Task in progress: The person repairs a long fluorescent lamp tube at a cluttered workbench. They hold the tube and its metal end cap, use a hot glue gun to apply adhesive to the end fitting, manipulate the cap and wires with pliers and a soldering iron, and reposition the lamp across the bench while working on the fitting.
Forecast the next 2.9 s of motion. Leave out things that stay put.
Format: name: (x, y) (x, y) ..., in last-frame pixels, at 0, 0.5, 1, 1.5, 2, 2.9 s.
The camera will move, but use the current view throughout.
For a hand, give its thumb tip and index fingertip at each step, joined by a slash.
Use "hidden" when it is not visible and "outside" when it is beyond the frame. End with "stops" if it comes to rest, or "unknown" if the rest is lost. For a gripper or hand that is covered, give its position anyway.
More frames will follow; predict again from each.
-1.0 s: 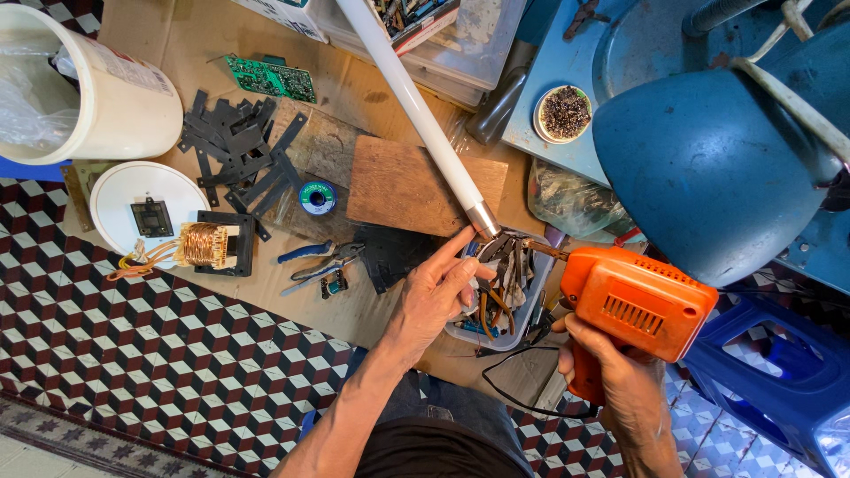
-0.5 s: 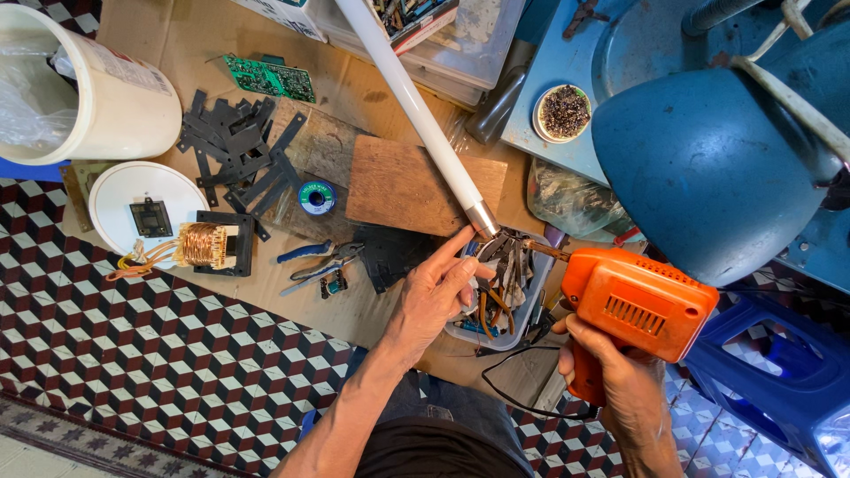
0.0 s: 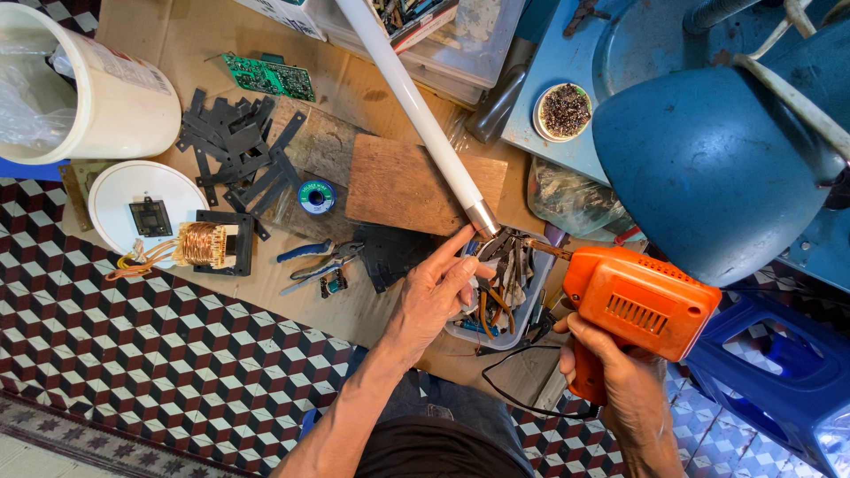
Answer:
orange soldering gun: (632, 307) (632, 308) (632, 308) (632, 308) (615, 308) (508, 305)
right hand: (574, 325)/(567, 323) (577, 324)/(567, 324) (576, 325)/(567, 322) (576, 325)/(567, 325) (569, 329)/(566, 323) (488, 330)/(488, 344)

